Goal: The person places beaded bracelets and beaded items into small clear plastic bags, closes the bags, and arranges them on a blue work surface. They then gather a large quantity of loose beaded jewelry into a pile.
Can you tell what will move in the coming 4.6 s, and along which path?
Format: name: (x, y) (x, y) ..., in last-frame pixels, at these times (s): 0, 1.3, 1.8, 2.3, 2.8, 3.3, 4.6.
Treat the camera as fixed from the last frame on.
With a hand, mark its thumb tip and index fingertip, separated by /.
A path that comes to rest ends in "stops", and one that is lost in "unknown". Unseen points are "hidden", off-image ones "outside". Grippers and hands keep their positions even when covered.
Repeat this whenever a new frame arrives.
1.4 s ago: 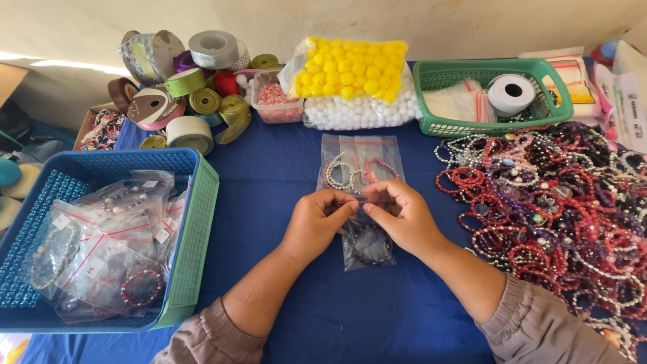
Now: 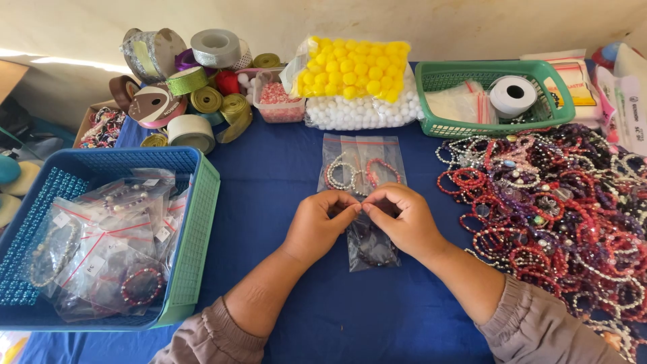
clear zip bag with dark beaded bracelet: (371, 241) (376, 239) (374, 234) (374, 235) (369, 235) (361, 231) (357, 237)
left hand: (358, 209)/(357, 208) (358, 209)/(358, 208) (357, 207)/(355, 200) (356, 208)/(351, 205) (356, 208)/(354, 202) (347, 202)/(345, 199) (356, 205)/(351, 202)

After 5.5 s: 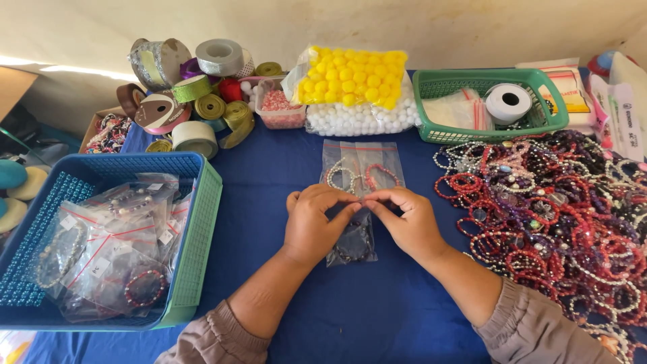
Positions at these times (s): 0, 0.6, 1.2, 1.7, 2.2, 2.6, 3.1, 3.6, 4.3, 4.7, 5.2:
clear zip bag with dark beaded bracelet: (353, 237) (354, 229) (350, 202) (355, 196) (393, 171) (396, 170) (395, 173) (392, 169) (374, 170) stops
clear zip bag with white beaded bracelet: (342, 169) (342, 169) (342, 169) (342, 169) (342, 169) (342, 169) (342, 169) (345, 175) (321, 175) (316, 180) (316, 179)
clear zip bag with pink beaded bracelet: (380, 168) (380, 168) (380, 168) (380, 168) (380, 168) (380, 168) (380, 168) (373, 171) (353, 171) (347, 163) (342, 168)
left hand: (357, 208)/(352, 204) (360, 209)/(354, 191) (352, 205)/(340, 176) (354, 201)/(341, 175) (388, 229)/(375, 174) (394, 244)/(385, 192) (394, 244)/(385, 194) (390, 239)/(380, 191) (368, 230)/(356, 186) (394, 210)/(389, 179) (454, 131)/(456, 123)
right hand: (369, 205)/(368, 197) (376, 198)/(375, 196) (378, 202)/(384, 197) (373, 204)/(371, 193) (415, 173)/(411, 159) (414, 180)/(413, 161) (410, 187)/(407, 168) (394, 195)/(391, 175) (376, 216)/(374, 179) (398, 204)/(398, 183) (484, 129)/(483, 123)

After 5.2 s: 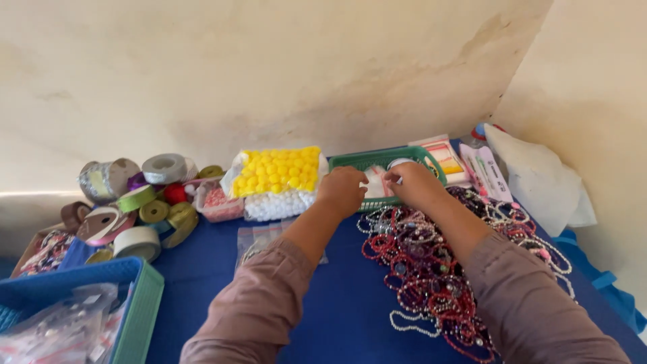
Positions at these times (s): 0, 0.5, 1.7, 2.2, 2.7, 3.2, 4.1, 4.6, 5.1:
empty clear zip bag: hidden hidden (383, 177) (364, 190) (299, 278) (282, 294) (286, 293) (289, 295) (292, 297)
left hand: (364, 191)/(365, 184) (373, 189)/(370, 178) (369, 165)/(374, 161) (351, 181)/(351, 178) (290, 261)/(297, 247) (291, 298)/(288, 272) (285, 281)/(284, 264) (288, 282)/(287, 263) (290, 285)/(293, 264)
right hand: (388, 187)/(386, 181) (391, 183)/(391, 176) (389, 167)/(391, 163) (372, 184)/(370, 173) (321, 255)/(316, 246) (304, 279)/(304, 262) (298, 285)/(296, 272) (298, 283)/(295, 265) (300, 282)/(302, 272)

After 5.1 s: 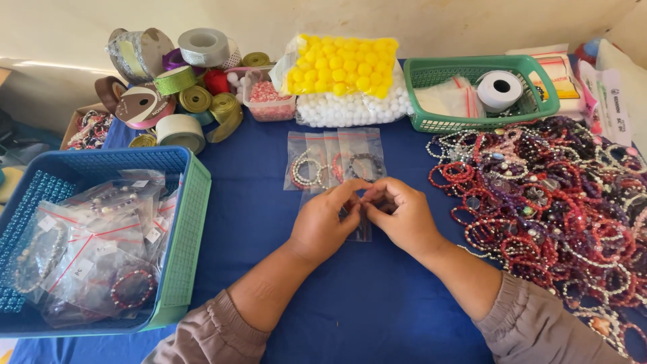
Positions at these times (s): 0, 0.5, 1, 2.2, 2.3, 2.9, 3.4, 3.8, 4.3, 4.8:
empty clear zip bag: (358, 219) (358, 217) (357, 221) (357, 225) (355, 225) (349, 220) (346, 220) (343, 212) (342, 211) (351, 197)
left hand: (360, 207)/(367, 186) (358, 205)/(358, 179) (354, 202)/(353, 194) (356, 200)/(353, 198) (350, 197)/(350, 195) (352, 194)/(349, 193) (348, 190)/(344, 189) (342, 182)/(337, 181) (340, 180)/(335, 178) (361, 227)/(348, 166)
right hand: (365, 206)/(369, 196) (362, 209)/(365, 196) (367, 202)/(362, 196) (364, 203)/(361, 199) (364, 204)/(371, 194) (358, 219)/(354, 207) (357, 220)/(353, 211) (361, 216)/(357, 216) (359, 220)/(359, 221) (367, 207)/(365, 207)

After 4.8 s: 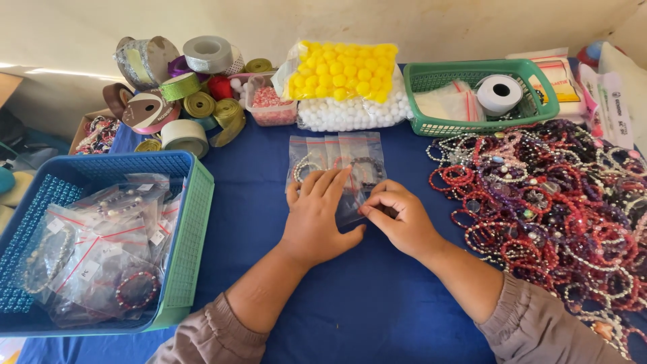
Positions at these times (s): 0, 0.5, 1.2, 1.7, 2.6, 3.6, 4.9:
empty clear zip bag: (350, 200) (357, 218) (358, 220) (352, 205) (360, 198) (354, 217) (315, 220)
left hand: (360, 230)/(346, 169) (369, 240)/(367, 193) (368, 247)/(365, 198) (361, 220)/(354, 179) (333, 201)/(346, 191) (346, 215)/(353, 203) (393, 228)/(400, 214)
right hand: (366, 210)/(364, 210) (369, 205)/(375, 184) (370, 206)/(373, 202) (365, 212)/(369, 200) (378, 196)/(378, 189) (371, 210)/(374, 208) (399, 212)/(404, 205)

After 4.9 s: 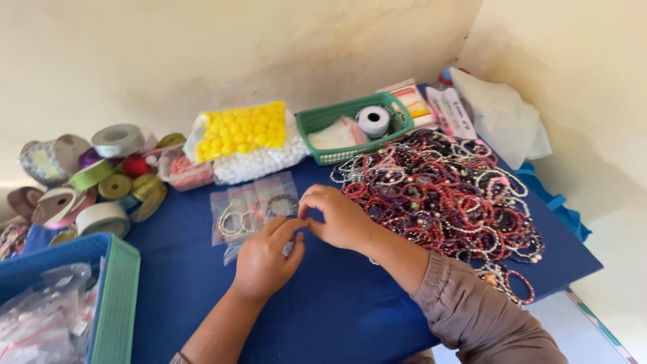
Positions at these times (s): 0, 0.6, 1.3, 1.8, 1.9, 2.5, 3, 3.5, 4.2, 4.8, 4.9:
empty clear zip bag: (243, 252) (257, 252) stops
purple beaded bracelet: hidden hidden hidden (447, 173) (450, 170) (454, 159) (433, 165) (375, 178) (287, 231) (275, 244) (277, 245)
left hand: (301, 238)/(304, 224) (388, 201)/(390, 197) (426, 178)/(424, 175) (440, 183)/(438, 178) (441, 182)/(440, 171) (441, 177)/(440, 169) (429, 167)/(426, 162) (370, 179)/(366, 171) (275, 234)/(274, 226) (267, 244)/(267, 237) (269, 242)/(269, 236)
right hand: (305, 224)/(306, 217) (409, 174)/(412, 165) (441, 188)/(456, 179) (457, 174)/(454, 171) (460, 166)/(457, 165) (471, 152)/(463, 145) (445, 159)/(438, 153) (387, 175)/(384, 167) (295, 225)/(298, 220) (281, 242)/(278, 232) (280, 241)/(279, 233)

